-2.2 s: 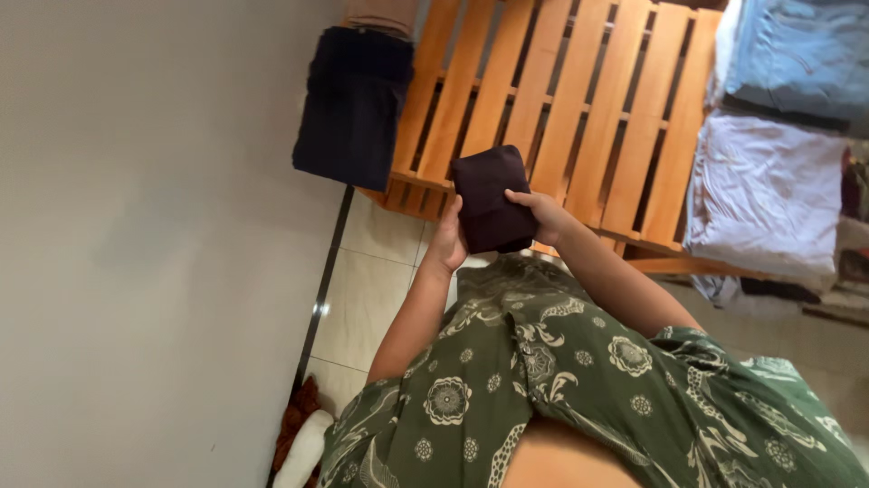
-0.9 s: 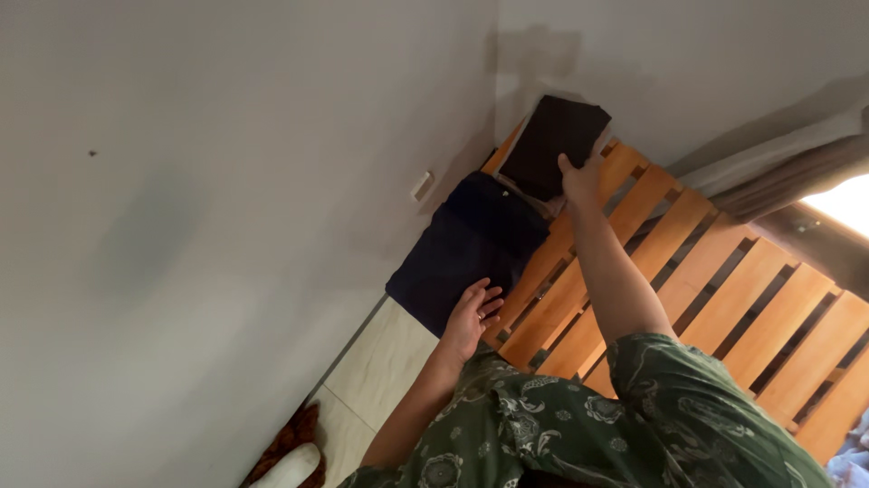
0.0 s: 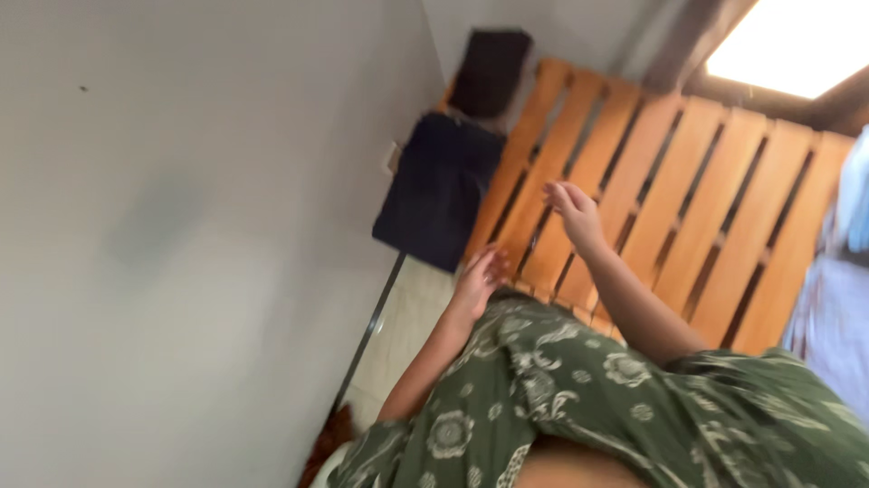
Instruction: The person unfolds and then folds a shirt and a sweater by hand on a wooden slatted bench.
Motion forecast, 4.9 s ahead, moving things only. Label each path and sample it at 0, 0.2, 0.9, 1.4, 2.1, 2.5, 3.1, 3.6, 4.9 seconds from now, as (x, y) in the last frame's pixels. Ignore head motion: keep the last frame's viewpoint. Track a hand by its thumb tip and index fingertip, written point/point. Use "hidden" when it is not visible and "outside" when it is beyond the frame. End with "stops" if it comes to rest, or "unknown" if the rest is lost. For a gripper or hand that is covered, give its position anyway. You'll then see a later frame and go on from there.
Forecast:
beige collared shirt: hidden hidden outside outside (827, 476) outside outside (771, 387) (667, 273)
left hand: (489, 252)/(494, 245) (518, 296)/(526, 289) outside outside outside outside outside (684, 307)/(670, 289) (646, 265)/(647, 260)
right hand: (555, 187)/(547, 184) (622, 277)/(608, 276) outside outside (794, 461)/(790, 452) outside outside (791, 458)/(803, 448) (665, 277)/(662, 270)

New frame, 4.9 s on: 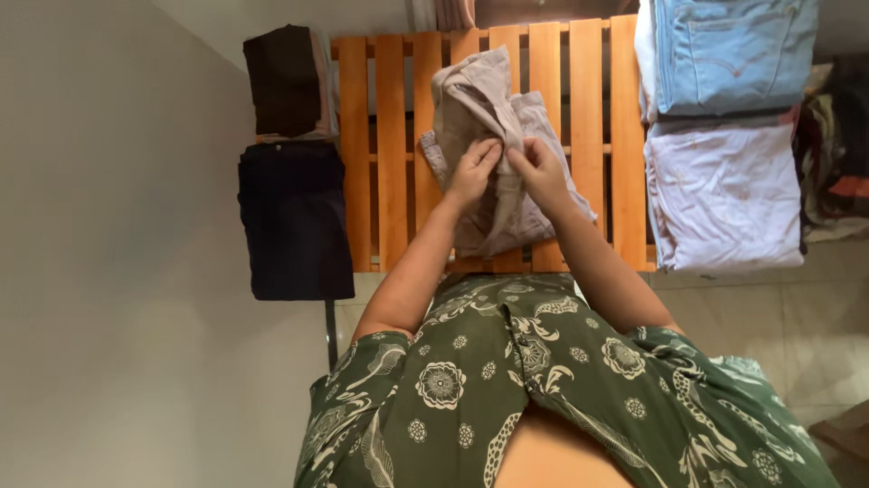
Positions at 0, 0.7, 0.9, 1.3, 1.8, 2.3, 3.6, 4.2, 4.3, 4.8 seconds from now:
beige collared shirt: (500, 152) (487, 179) (485, 172) (497, 182) (501, 183) (506, 180) (513, 191) (509, 193) stops
left hand: (496, 149)/(499, 141) (463, 204)/(462, 198) (476, 204)/(479, 204) (460, 185)/(452, 176) (500, 211)/(502, 206) (501, 218)/(499, 210) (502, 206)/(497, 208) stops
right hand: (513, 154)/(512, 148) (533, 178)/(535, 178) (511, 168)/(526, 160) (538, 189)/(547, 175) (541, 207)/(559, 201) (528, 198)/(528, 205) (506, 216)/(516, 213) stops

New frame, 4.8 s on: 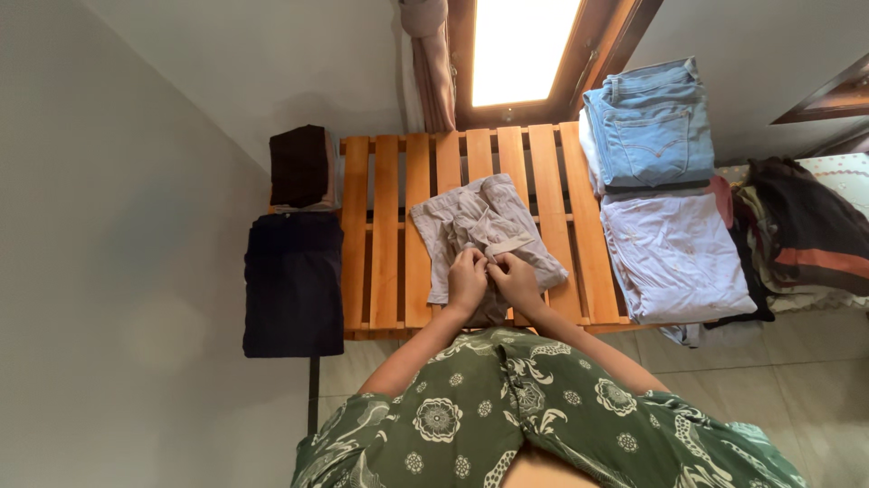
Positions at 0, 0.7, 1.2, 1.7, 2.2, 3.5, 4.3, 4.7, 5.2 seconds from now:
left hand: (484, 258)/(480, 258) (497, 265)/(490, 261) (494, 266)/(488, 264) (492, 271)/(492, 267) (489, 272)/(486, 265) (485, 272)/(483, 270) stops

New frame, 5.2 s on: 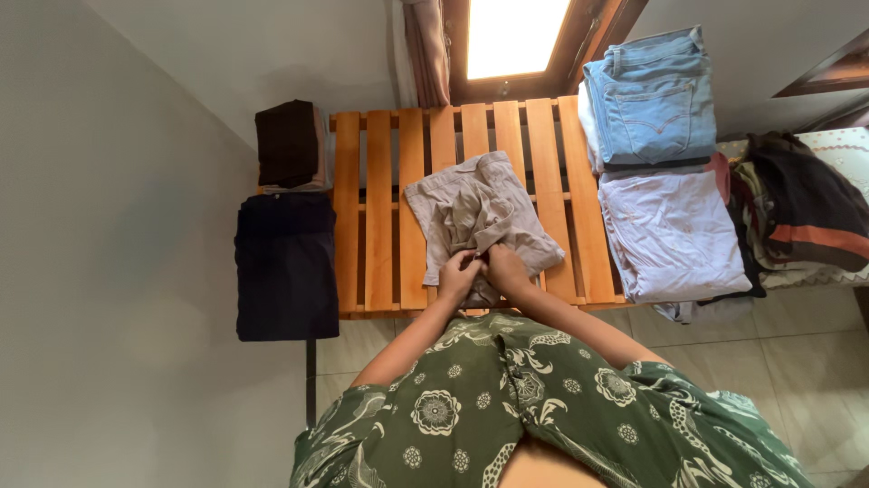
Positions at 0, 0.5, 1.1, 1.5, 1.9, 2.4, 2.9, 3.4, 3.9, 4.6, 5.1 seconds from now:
beige collared shirt: (481, 220) (480, 221) (474, 220) (473, 217) (473, 225) (469, 211) (477, 217) (521, 275) (690, 373) (764, 373) (691, 397)
left hand: (477, 260)/(475, 252) (471, 254)/(470, 244) (470, 255)/(465, 245) (465, 257)/(463, 246) (446, 230)/(436, 205) (450, 234)/(444, 215) (460, 238)/(458, 221) (540, 270)/(546, 254) (680, 314)/(691, 303) (677, 243)/(667, 236) (609, 315)/(612, 296)
right hand: (481, 262)/(488, 252) (478, 260)/(483, 257) (478, 253)/(476, 254) (481, 260)/(482, 257) (515, 240)/(518, 227) (450, 258)/(436, 228) (476, 246)/(481, 215) (592, 297)/(590, 260) (785, 402)/(794, 392) outside (835, 443)/(842, 434)

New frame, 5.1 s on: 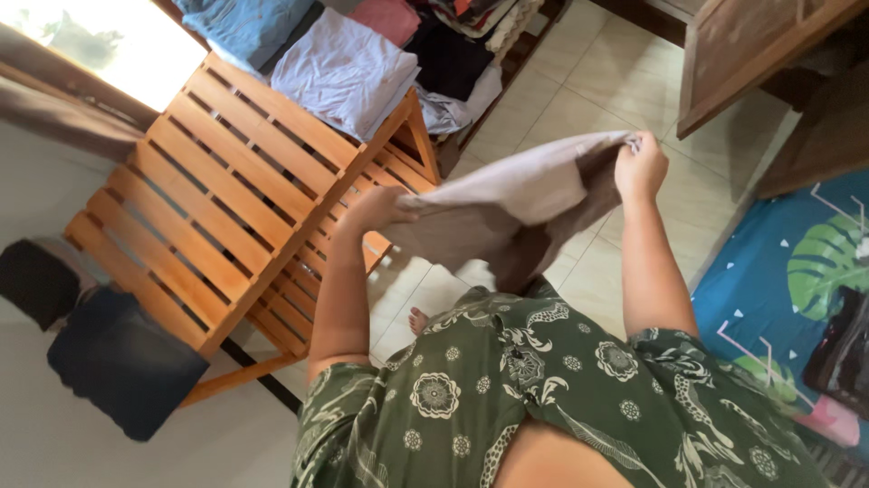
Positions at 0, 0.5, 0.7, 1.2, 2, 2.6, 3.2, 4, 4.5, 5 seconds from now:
beige collared shirt: (505, 210) (495, 204) (449, 215) (473, 218) (473, 210) (478, 183) (419, 185) (117, 186) (181, 177) (145, 179)
left hand: (401, 206)/(395, 188) (379, 203)/(375, 201) (340, 171)/(339, 165) (373, 208)/(372, 204) (352, 214)/(349, 214) (345, 193)/(343, 188) (248, 215)/(258, 202) outside (276, 214)/(296, 214) (84, 280)/(100, 260)
right hand: (615, 150)/(615, 140) (600, 153)/(594, 144) (573, 180)/(565, 173) (567, 189)/(557, 179) (600, 163)/(595, 152) (598, 146)/(602, 138) (553, 96)/(540, 95) (208, 173)/(183, 151) (318, 178)/(312, 176) (277, 146)/(284, 160)

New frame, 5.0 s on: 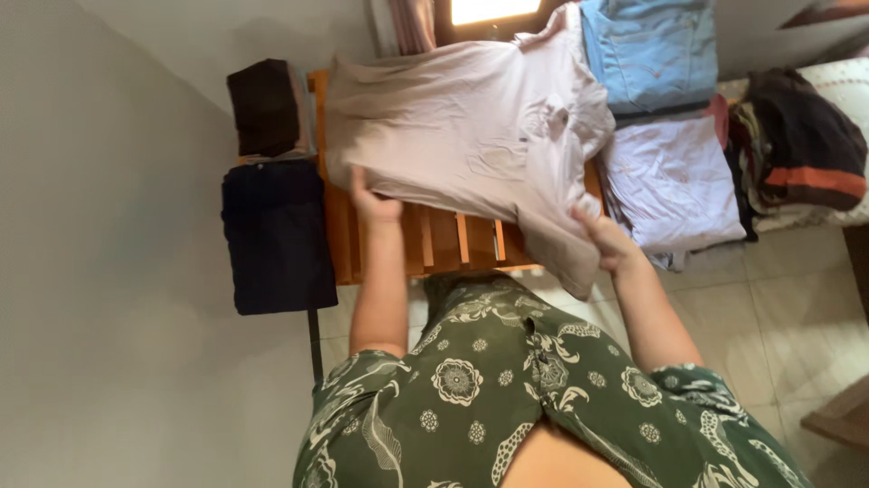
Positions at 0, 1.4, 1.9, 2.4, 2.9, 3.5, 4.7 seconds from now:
beige collared shirt: (468, 136) (471, 164) (454, 172) (455, 154) (449, 159) (448, 128) (444, 173)
left hand: (356, 167)/(370, 155) (356, 251)/(334, 241) (366, 253)/(354, 224) (348, 235)/(356, 227) (318, 237)/(325, 232) (373, 180)/(367, 177) (294, 215)/(292, 229)
right hand: (589, 201)/(571, 207) (576, 236)/(566, 235) (560, 245)/(556, 242) (595, 227)/(585, 219) (613, 199)/(598, 191) (519, 169)/(510, 174) (577, 198)/(587, 200)

